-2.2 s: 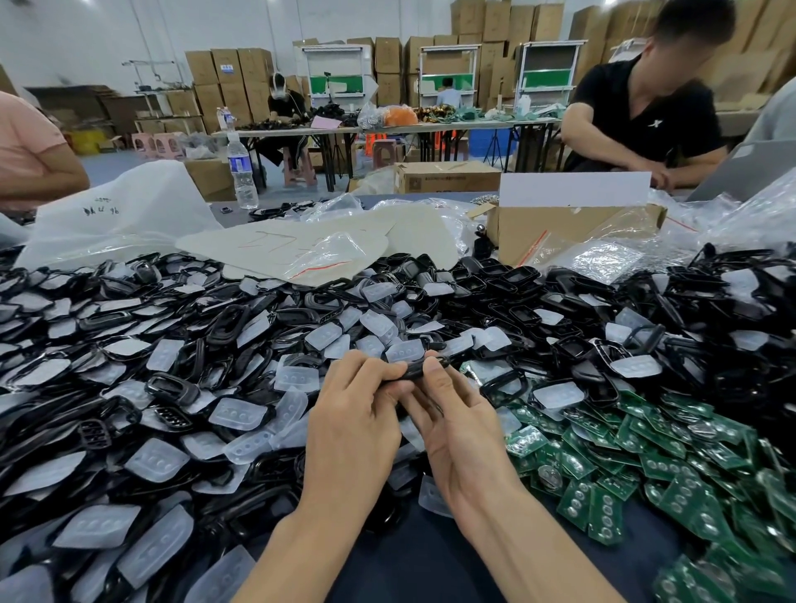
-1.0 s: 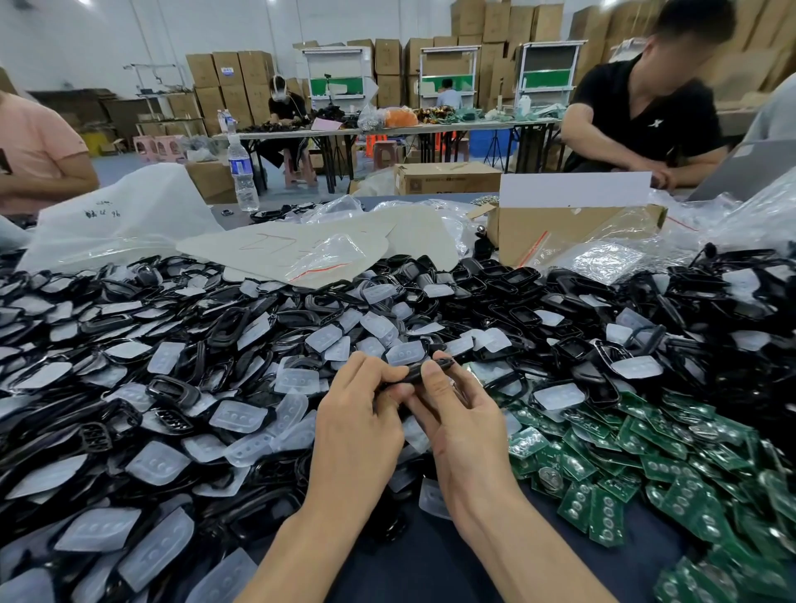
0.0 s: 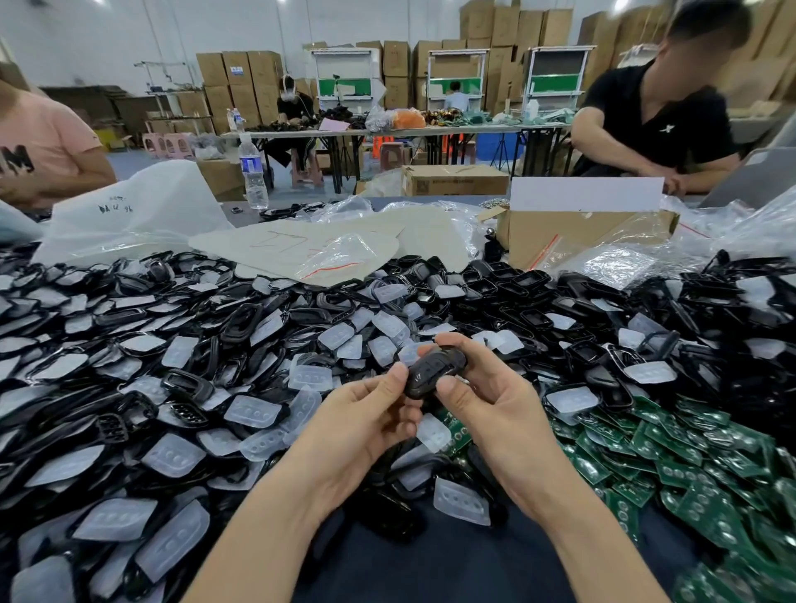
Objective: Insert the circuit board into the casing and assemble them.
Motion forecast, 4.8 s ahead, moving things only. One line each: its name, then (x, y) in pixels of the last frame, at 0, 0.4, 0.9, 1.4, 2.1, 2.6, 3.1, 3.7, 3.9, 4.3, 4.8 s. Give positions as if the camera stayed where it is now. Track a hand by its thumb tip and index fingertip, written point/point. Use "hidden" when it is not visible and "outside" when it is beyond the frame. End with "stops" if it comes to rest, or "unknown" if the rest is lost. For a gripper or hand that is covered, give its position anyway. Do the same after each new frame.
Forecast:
left hand: (407, 365)/(428, 389) (408, 362)/(420, 366) (427, 376)/(434, 358) (407, 374)/(423, 360) (438, 384)/(441, 360) (418, 382)/(435, 367) (434, 379)/(442, 358) (407, 385)/(426, 379) (407, 384)/(428, 377) (438, 387)/(444, 354) (422, 383)/(442, 353)
right hand: (436, 381)/(431, 339) (443, 368)/(434, 337) (449, 361)/(440, 352) (465, 352)/(435, 338) (443, 367)/(436, 350) (437, 371)/(429, 353) (439, 370)/(430, 351) (444, 369)/(428, 350) stops

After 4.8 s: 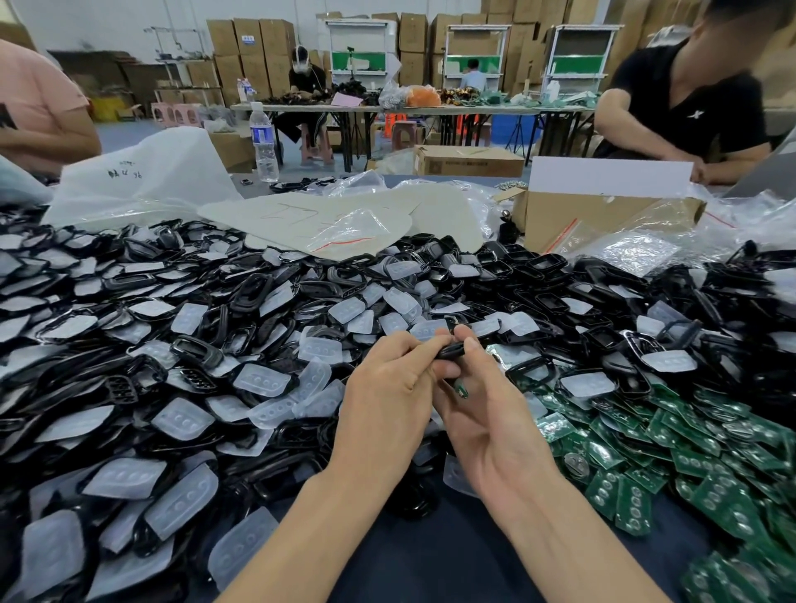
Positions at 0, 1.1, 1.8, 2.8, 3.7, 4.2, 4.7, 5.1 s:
black key fob: (448, 351) (448, 344) (467, 364) (448, 351) (449, 340) (445, 343) (445, 342) (444, 336)
left hand: (434, 358)/(456, 328) (433, 354)/(457, 323) (455, 354)/(473, 344) (419, 350)/(435, 350) (426, 346)/(444, 330) (437, 353)/(443, 327) (417, 346)/(424, 347) (437, 343)/(444, 325)
right hand: (461, 343)/(445, 330) (475, 320)/(448, 318) (472, 337)/(455, 351) (443, 356)/(443, 342) (484, 329)/(432, 328) (475, 332)/(427, 331) (469, 334)/(420, 330) (452, 337)/(453, 318)

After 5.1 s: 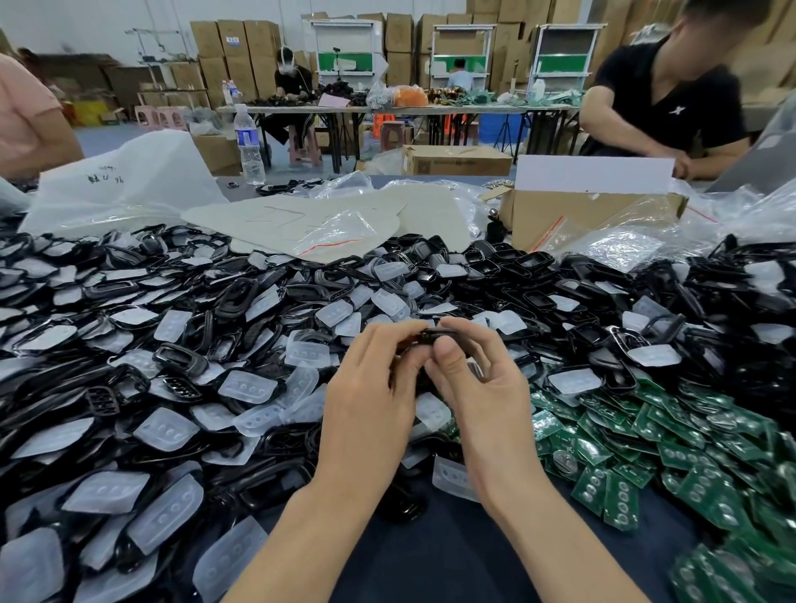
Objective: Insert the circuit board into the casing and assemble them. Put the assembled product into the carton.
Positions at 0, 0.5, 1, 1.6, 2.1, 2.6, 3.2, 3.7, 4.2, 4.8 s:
black key fob: (430, 337) (433, 340) (433, 348) (435, 336) (429, 342) (462, 327) outside hidden hidden hidden
left hand: (423, 344)/(430, 326) (422, 344)/(423, 332) (420, 349)/(421, 345) (432, 344)/(436, 325) (413, 351)/(436, 333) (459, 333)/(476, 315) unknown
right hand: (437, 338)/(439, 318) (449, 339)/(439, 327) (446, 350)/(435, 339) (448, 338)/(443, 331) (455, 328)/(409, 330) (482, 308)/(447, 304) outside unknown

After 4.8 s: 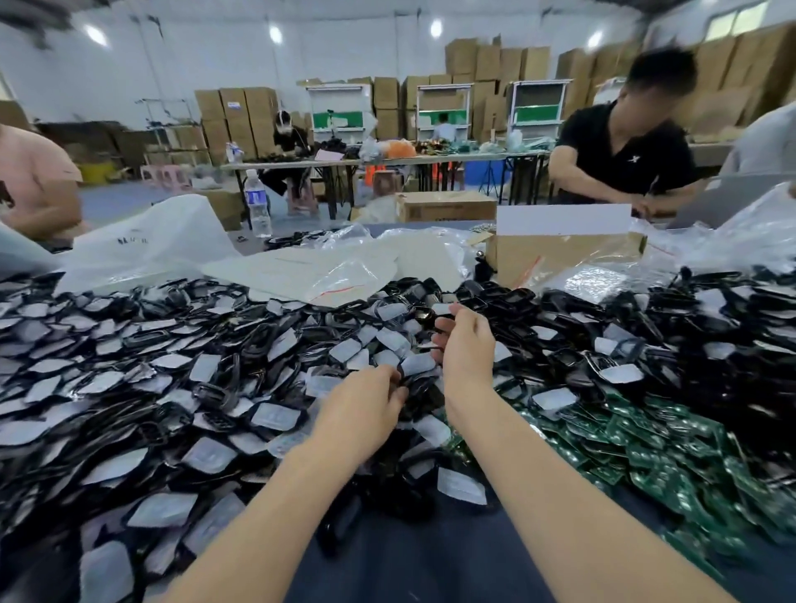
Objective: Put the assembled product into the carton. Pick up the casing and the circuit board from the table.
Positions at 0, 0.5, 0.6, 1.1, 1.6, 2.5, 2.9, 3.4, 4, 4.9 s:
green circuit board: (456, 441) (456, 441) (456, 441) (456, 441) (456, 441) (468, 416) (458, 383) (438, 345) (441, 352) (454, 362)
black casing half: hidden hidden hidden hidden hidden hidden hidden hidden (506, 326) (464, 353)
left hand: (403, 382)/(397, 374) (398, 367)/(397, 373) (396, 359)/(395, 365) (443, 363)/(442, 355) (415, 351)/(417, 358) (474, 428)/(458, 403) (454, 380)/(453, 391) (430, 343)/(440, 362) (428, 351)/(445, 340) (441, 357)/(441, 347)
right hand: (463, 316)/(445, 306) (490, 327)/(479, 313) (494, 326)/(483, 312) (474, 332)/(461, 328) (464, 331)/(453, 333) (521, 335)/(501, 329) (566, 345)/(560, 334) (528, 321)/(542, 339) (515, 331)/(504, 335) (468, 366)/(455, 349)

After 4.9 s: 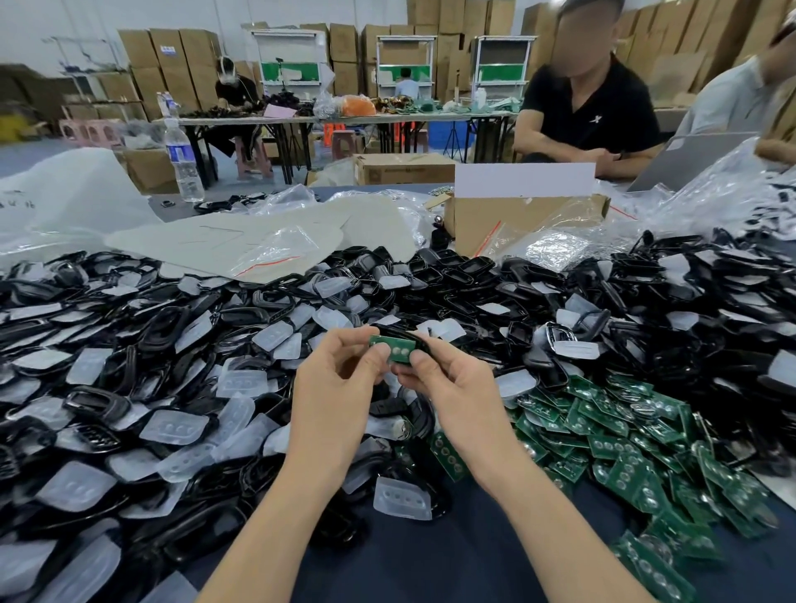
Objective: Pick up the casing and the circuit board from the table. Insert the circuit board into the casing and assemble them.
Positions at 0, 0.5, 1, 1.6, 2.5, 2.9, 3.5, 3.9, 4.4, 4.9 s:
green circuit board: (394, 349) (393, 350) (389, 350) (392, 347) (404, 348) (426, 507) (380, 550) stops
black casing half: (405, 339) (404, 342) (399, 341) (395, 342) (407, 345) (430, 510) (384, 550) stops
left hand: (379, 344)/(379, 333) (378, 348)/(377, 335) (380, 343)/(374, 333) (382, 340)/(371, 317) (389, 342)/(389, 336) (411, 491)/(411, 480) (226, 455)/(233, 462) (62, 404)/(77, 410) outside (43, 342)/(20, 361)
right hand: (412, 353)/(394, 335) (410, 358)/(392, 338) (408, 355)/(390, 336) (407, 354)/(389, 339) (411, 348)/(405, 339) (428, 301)/(396, 307) (213, 357)/(198, 365) (164, 380)/(180, 387) (63, 347)/(66, 352) (98, 325)/(92, 325)

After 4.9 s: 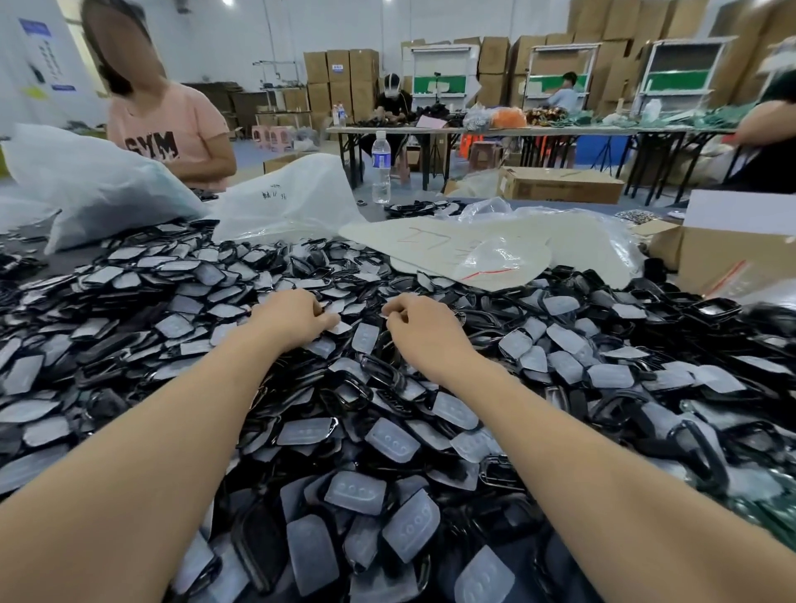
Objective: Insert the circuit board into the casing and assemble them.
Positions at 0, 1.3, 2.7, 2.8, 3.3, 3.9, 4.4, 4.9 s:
black casing half with translucent button pad: hidden hidden (345, 273) (388, 283) (685, 389) (713, 421) (705, 419) (703, 436)
left hand: (336, 312)/(314, 323) (197, 288)/(190, 290) (332, 291)/(333, 277) (369, 298)/(377, 284) (679, 379)/(689, 377) (716, 406)/(744, 412) (700, 400)/(737, 406) (688, 425)/(710, 414)
right hand: (398, 309)/(383, 307) (282, 283)/(272, 281) (345, 248)/(328, 271) (386, 261)/(370, 272) (684, 366)/(673, 371) (714, 409)/(687, 400) (707, 413)/(687, 402) (681, 441)/(688, 406)

